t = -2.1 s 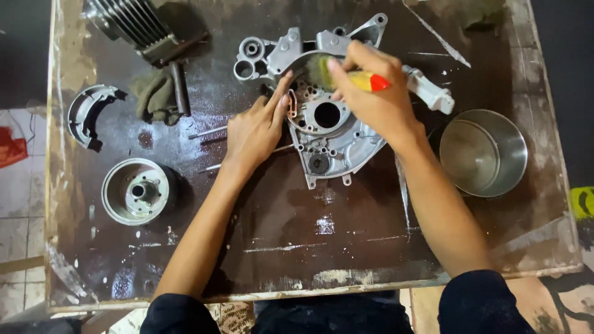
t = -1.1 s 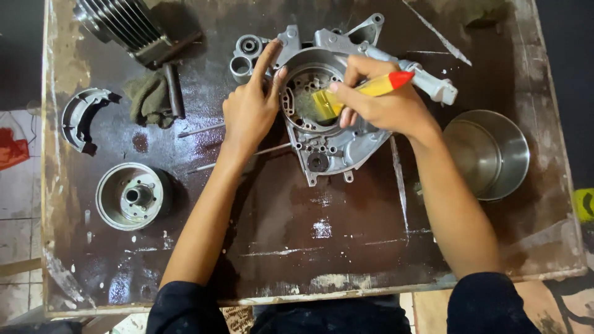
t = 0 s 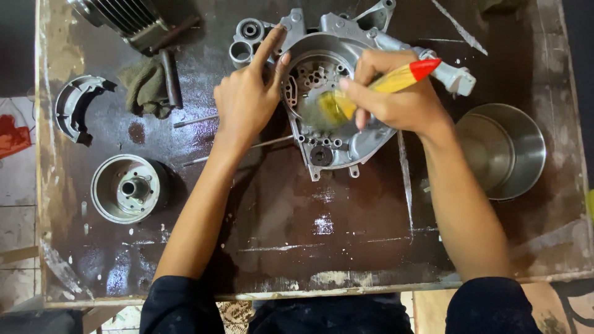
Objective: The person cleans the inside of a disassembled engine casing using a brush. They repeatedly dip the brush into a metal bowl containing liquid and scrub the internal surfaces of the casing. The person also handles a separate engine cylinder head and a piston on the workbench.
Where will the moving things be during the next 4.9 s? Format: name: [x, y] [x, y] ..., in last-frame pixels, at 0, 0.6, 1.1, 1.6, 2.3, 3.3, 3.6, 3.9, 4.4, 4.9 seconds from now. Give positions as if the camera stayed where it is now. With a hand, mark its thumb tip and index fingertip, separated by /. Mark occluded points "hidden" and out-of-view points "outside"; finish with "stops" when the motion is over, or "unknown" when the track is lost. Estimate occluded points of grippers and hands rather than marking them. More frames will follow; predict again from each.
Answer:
yellow paintbrush with red tip: [369, 90] [363, 93] [321, 51] [311, 45] [355, 52] [355, 66] [366, 84] [387, 59] [373, 75] [578, 139]
silver engine casing with long studs: [332, 93] [333, 91] [341, 89] [336, 96] [342, 92] [343, 75] [348, 77] [345, 75] [332, 56] [328, 52]
left hand: [288, 60]/[277, 24] [287, 67]/[254, 28] [286, 71]/[263, 39] [284, 70]/[260, 38] [289, 68]/[266, 34] [312, 125]/[272, 105] [317, 130]/[277, 124] [313, 124]/[274, 113] [290, 105]/[259, 105] [295, 69]/[272, 36]
right hand: [341, 91]/[358, 102] [336, 102]/[355, 113] [304, 31]/[326, 47] [294, 18]/[314, 36] [334, 37]/[354, 53] [330, 58]/[351, 72] [342, 78]/[355, 92] [363, 51]/[378, 67] [349, 69]/[356, 79] [568, 102]/[574, 132]

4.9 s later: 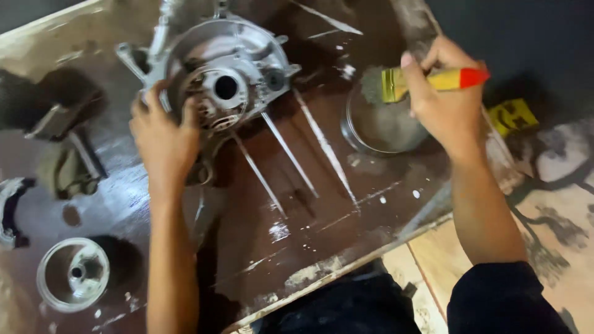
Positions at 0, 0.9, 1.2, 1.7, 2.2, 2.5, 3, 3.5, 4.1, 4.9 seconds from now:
yellow paintbrush with red tip: [425, 82] [281, 69] [279, 59] [271, 60] [214, 57] [216, 76] [205, 78] [186, 70] [273, 82] [279, 99]
left hand: [194, 102]/[162, 82] [190, 111]/[152, 81] [188, 109]/[151, 79] [190, 109]/[151, 80] [180, 108]/[149, 80] [172, 108]/[150, 80] [163, 108]/[142, 83] [110, 99]/[137, 79] [193, 100]/[158, 75] [201, 115]/[184, 95]
right hand: [405, 57]/[421, 77] [253, 69]/[265, 81] [257, 50]/[273, 67] [249, 55]/[261, 71] [189, 57]/[208, 71] [197, 72]/[214, 88] [187, 76]/[210, 91] [158, 80]/[189, 95] [258, 66]/[273, 81] [274, 94]/[274, 98]

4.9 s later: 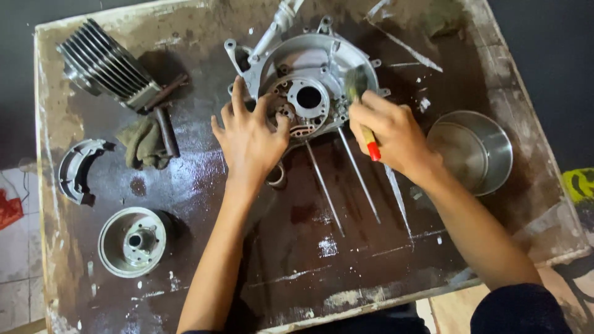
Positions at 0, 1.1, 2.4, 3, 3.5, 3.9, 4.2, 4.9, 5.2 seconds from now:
yellow paintbrush with red tip: [364, 119] [373, 74] [363, 100] [466, 116] [561, 136] [357, 77] [337, 67] [323, 79] [320, 114]
left hand: [281, 118]/[269, 97] [280, 116]/[267, 101] [280, 116]/[267, 101] [283, 121]/[275, 103] [283, 117]/[279, 100] [279, 119]/[269, 103] [279, 120]/[269, 106] [277, 118]/[260, 86] [276, 116]/[261, 87]
right hand: [360, 112]/[360, 116] [352, 68]/[360, 83] [349, 88]/[357, 103] [444, 94]/[457, 114] [549, 110]/[556, 131] [344, 69]/[351, 72] [320, 60]/[334, 71] [305, 66]/[309, 79] [300, 105]/[318, 117]

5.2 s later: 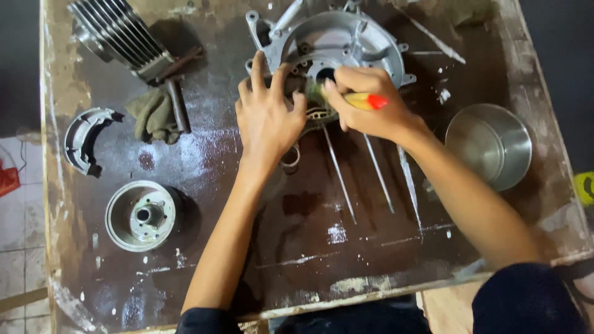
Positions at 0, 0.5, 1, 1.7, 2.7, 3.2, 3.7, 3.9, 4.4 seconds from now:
yellow paintbrush with red tip: [346, 97] [380, 124] [408, 128] [404, 131] [403, 94] [399, 93] [396, 98] [393, 101] [482, 92]
left hand: [298, 97]/[285, 66] [300, 98]/[288, 70] [298, 98]/[293, 79] [299, 98]/[293, 82] [294, 99]/[291, 84] [293, 98]/[291, 84] [291, 98]/[267, 58] stops
right hand: [326, 87]/[344, 101] [363, 106]/[372, 124] [398, 110]/[405, 131] [395, 116]/[400, 132] [382, 76]/[397, 95] [382, 77]/[392, 93] [382, 83]/[392, 100] [378, 86]/[389, 105] [449, 74]/[465, 97]

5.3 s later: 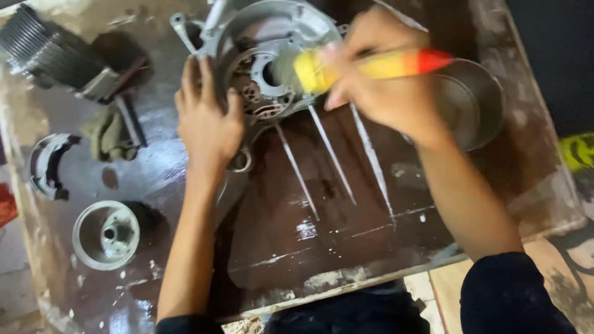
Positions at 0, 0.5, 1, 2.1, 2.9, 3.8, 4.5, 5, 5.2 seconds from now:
yellow paintbrush with red tip: [362, 68] [258, 80] [264, 83] [270, 67] [271, 61] [265, 84] [267, 85] [259, 98] [258, 92]
silver engine casing with long studs: [269, 64] [261, 65] [259, 64] [257, 61] [257, 62] [257, 65] [258, 69] stops
left hand: [234, 93]/[202, 55] [220, 92]/[199, 55] [223, 92]/[197, 57] [223, 93]/[195, 54] [229, 99]/[194, 54] [231, 100]/[197, 58] [235, 107]/[201, 62] [224, 101]/[202, 55] [223, 102]/[200, 56]
right hand: [329, 55]/[341, 66] [232, 75]/[256, 87] [242, 82]/[264, 92] [250, 57]/[268, 73] [249, 50]/[267, 64] [240, 84]/[262, 89] [244, 89]/[264, 93] [238, 98]/[258, 101] [236, 82]/[257, 93]

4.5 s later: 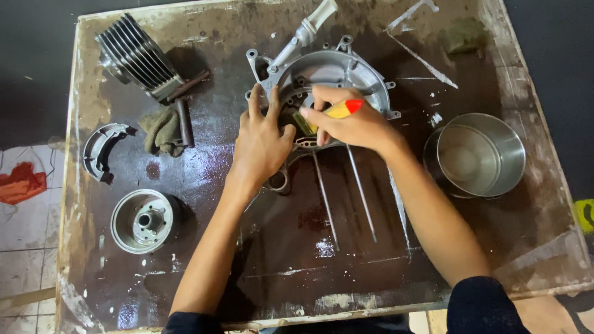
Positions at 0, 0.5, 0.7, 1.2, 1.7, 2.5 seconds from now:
yellow paintbrush with red tip: [326, 114] [317, 124] [318, 118] [350, 113] [422, 132] [371, 67]
silver engine casing with long studs: [317, 100] [318, 104] [317, 104] [319, 104] [315, 104] [289, 48]
left hand: [290, 128]/[271, 86] [284, 121]/[273, 81] [283, 122]/[271, 82] [284, 124]/[272, 82] [292, 194]/[262, 144] [272, 117]/[240, 74]
right hand: [305, 114]/[322, 120] [299, 120]/[315, 126] [302, 107]/[317, 119] [333, 105]/[351, 117] [414, 101]/[411, 104] [353, 43]/[362, 73]

